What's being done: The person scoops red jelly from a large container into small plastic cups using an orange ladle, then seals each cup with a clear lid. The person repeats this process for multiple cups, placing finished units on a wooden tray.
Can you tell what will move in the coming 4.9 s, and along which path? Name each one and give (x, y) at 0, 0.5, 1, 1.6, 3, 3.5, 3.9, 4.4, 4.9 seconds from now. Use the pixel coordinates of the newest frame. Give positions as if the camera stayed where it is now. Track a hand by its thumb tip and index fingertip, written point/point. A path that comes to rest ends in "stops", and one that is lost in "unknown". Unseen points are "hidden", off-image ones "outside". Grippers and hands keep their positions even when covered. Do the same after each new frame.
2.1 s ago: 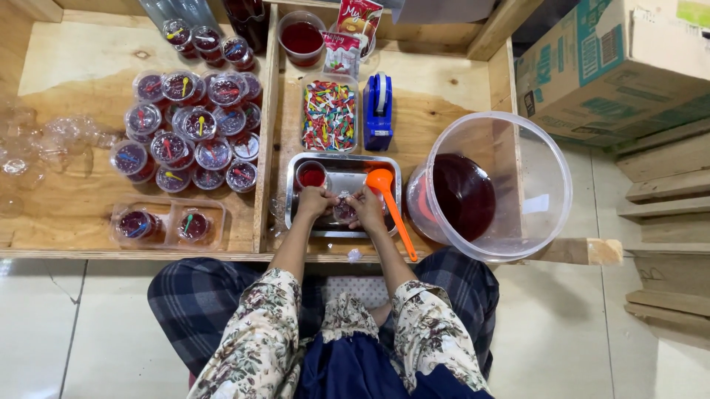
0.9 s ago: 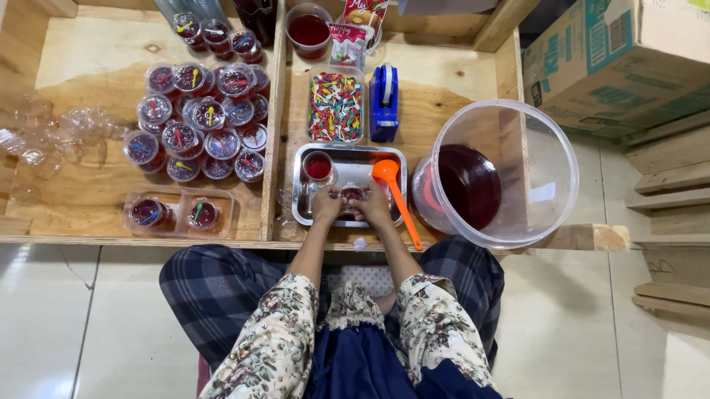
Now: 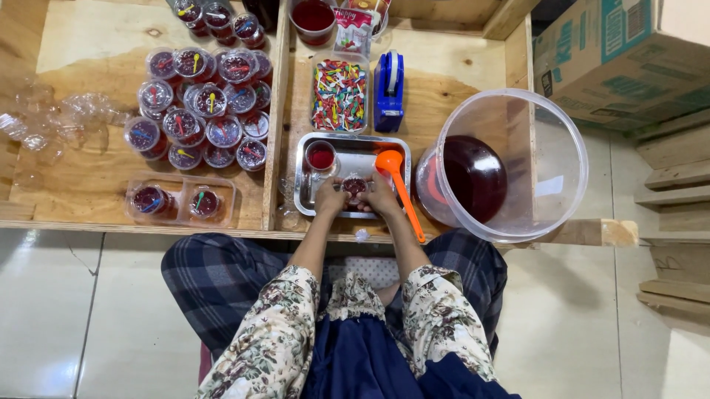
lidded cup of red jelly: (354, 190) (356, 192) (358, 191) (358, 191) (358, 191) (358, 191) (358, 191) (346, 172) (354, 175)
tiny white spoon: hidden hidden hidden hidden hidden (368, 134) (366, 146) (365, 161) (363, 174)
left hand: (350, 195)/(345, 184) (351, 194)/(345, 182) (343, 188)/(337, 177) (359, 184)/(357, 173) (357, 173)/(353, 149) (348, 168)/(355, 158) (351, 185)/(355, 173) (347, 184)/(350, 172) (350, 184)/(349, 175)
right hand: (355, 196)/(362, 181) (356, 192)/(362, 180) (360, 182)/(362, 175) (376, 176)/(373, 170) (375, 127)/(364, 119) (372, 136)/(365, 130) (365, 173)/(359, 168) (365, 167)/(356, 158) (372, 170)/(369, 164)

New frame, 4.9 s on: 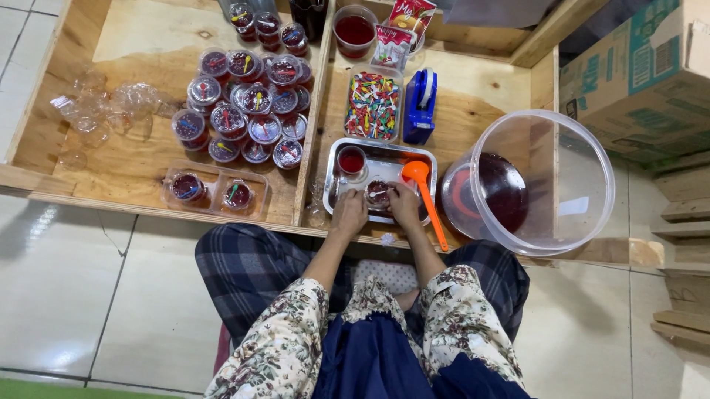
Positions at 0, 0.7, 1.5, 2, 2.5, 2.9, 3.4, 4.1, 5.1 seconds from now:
lidded cup of red jelly: (377, 196) (360, 197) (237, 197) (229, 196) (234, 194) (238, 196) (234, 193) (234, 193) (236, 199)
tiny white spoon: (378, 194) (375, 189) (260, 190) (248, 195) (245, 194) (246, 195) (242, 193) (236, 191) (236, 200)
left hand: (365, 203)/(364, 193) (357, 196)/(361, 188) (222, 193)/(231, 184) (218, 191)/(228, 180) (222, 190)/(232, 181) (226, 191)/(233, 183) (269, 194)/(269, 186) (310, 205)/(316, 197) (270, 195)/(272, 196)
right hand: (388, 191)/(385, 185) (386, 184)/(383, 178) (266, 188)/(264, 181) (258, 192)/(258, 185) (249, 194)/(250, 187) (274, 192)/(271, 180) (318, 219)/(324, 198) (314, 211)/(319, 199) (313, 220)/(308, 212)

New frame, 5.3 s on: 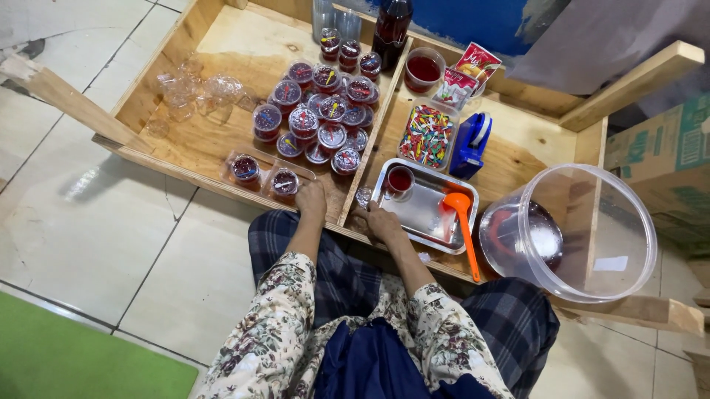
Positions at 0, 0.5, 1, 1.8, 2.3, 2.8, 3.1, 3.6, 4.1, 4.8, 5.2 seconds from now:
orange ladle: (461, 214) (461, 214) (461, 214) (461, 214) (461, 214) (459, 219) (453, 224) (459, 206) (572, 233) (508, 227) (521, 255)
empty clear cup with hinged lid: (364, 197) (364, 196) (369, 199) (376, 204) (402, 201) (418, 227) (415, 225) (400, 222) (410, 227) stops
left hand: (312, 188)/(313, 189) (307, 185)/(309, 187) (357, 206)/(359, 201) (349, 201)/(360, 187) (384, 200)/(387, 200) (423, 224)/(419, 212) (416, 228)/(416, 204) (404, 225)/(399, 201) (418, 230)/(408, 209) stops
right hand: (357, 224)/(353, 213) (359, 228)/(353, 210) (362, 232)/(355, 213) (376, 216)/(375, 190) (401, 217)/(411, 188) (461, 255)/(461, 233) (464, 249)/(469, 241) (469, 250)/(473, 248) (596, 282)/(595, 266) (543, 239)/(539, 239) (549, 251)/(544, 254)

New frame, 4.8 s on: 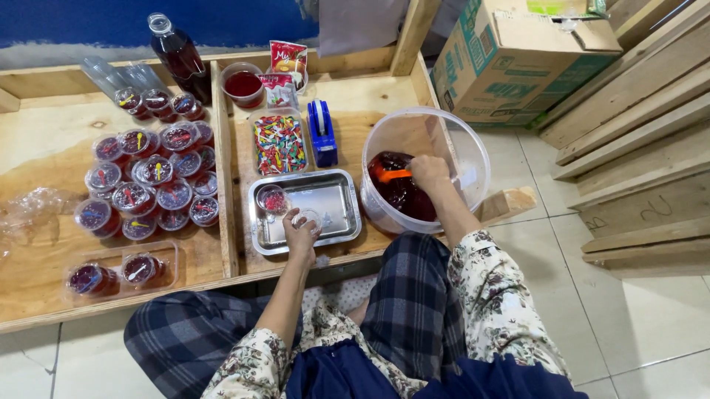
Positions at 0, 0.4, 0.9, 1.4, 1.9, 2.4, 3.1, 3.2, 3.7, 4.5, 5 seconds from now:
orange ladle: (392, 174) (415, 191) (398, 179) (394, 176) (406, 186) (408, 188) (412, 169) (403, 179) (402, 189) (407, 200) (411, 172)
empty clear cup with hinged lid: (306, 223) (309, 221) (313, 218) (316, 218) (316, 219) (316, 218) (315, 219) (317, 219) stops
left hand: (315, 223)/(297, 211) (315, 220)/(298, 207) (318, 220)/(304, 208) (321, 222)/(311, 206) stops
right hand: (418, 170)/(417, 171) (429, 176)/(429, 181) (418, 172)/(415, 176) (407, 178)/(409, 179) (423, 176)/(425, 181) (419, 185)/(421, 186) (425, 174)/(426, 175) (412, 180)/(415, 180) (413, 186)/(415, 182) (414, 196)/(418, 199) (426, 167)/(425, 170)

